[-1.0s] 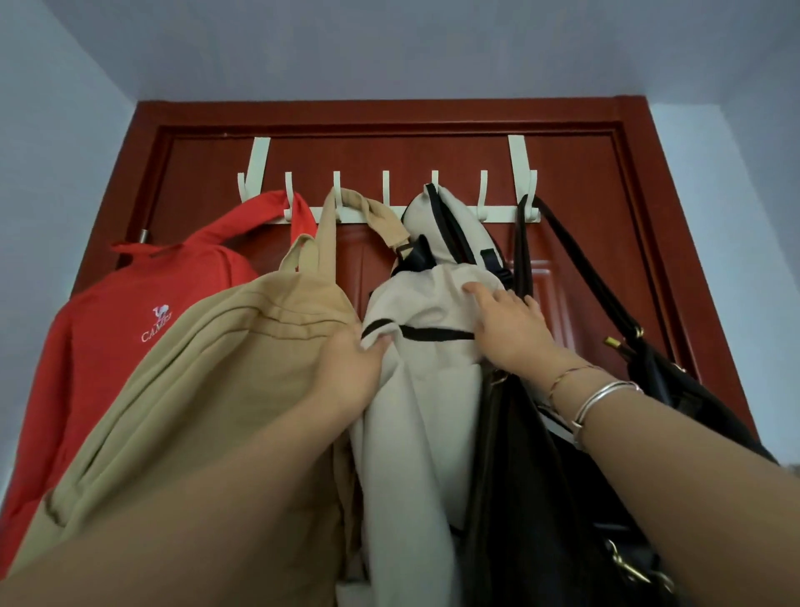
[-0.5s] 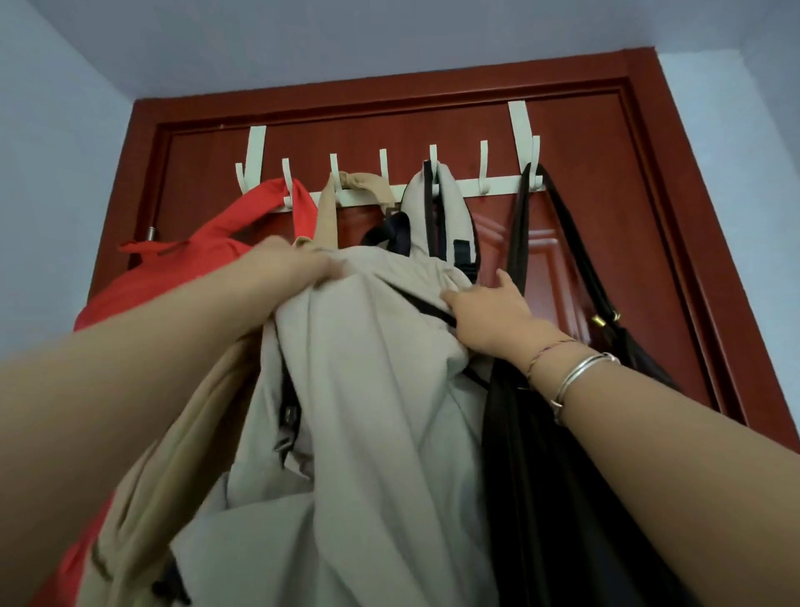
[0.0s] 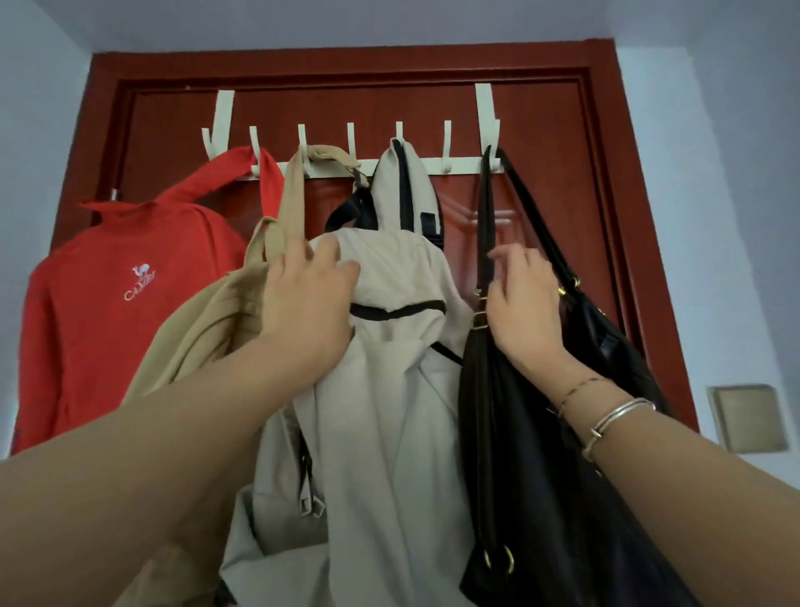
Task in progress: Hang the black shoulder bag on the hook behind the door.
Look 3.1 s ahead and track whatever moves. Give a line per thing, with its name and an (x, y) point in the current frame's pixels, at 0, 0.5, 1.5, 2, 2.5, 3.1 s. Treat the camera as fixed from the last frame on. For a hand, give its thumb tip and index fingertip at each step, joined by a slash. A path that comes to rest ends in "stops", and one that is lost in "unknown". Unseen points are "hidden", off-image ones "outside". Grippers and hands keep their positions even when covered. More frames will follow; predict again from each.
light grey backpack with black zippers: (369, 400) (384, 391) (306, 347) stops
tan canvas backpack: (206, 344) (206, 344) (148, 399) (124, 409) (58, 403) (58, 403)
red Camel backpack: (112, 332) (112, 332) (112, 332) (112, 332) (122, 361) (118, 379)
left hand: (331, 298)/(343, 274) (342, 293)/(312, 248) (206, 299)/(192, 308) (159, 301)/(160, 330) (71, 410)/(52, 400) (25, 406)/(32, 393)
right hand: (500, 281)/(493, 256) (439, 283)/(433, 245) (253, 259)/(261, 251) (264, 317)/(270, 282) (195, 252)/(190, 223) (220, 288)/(213, 252)

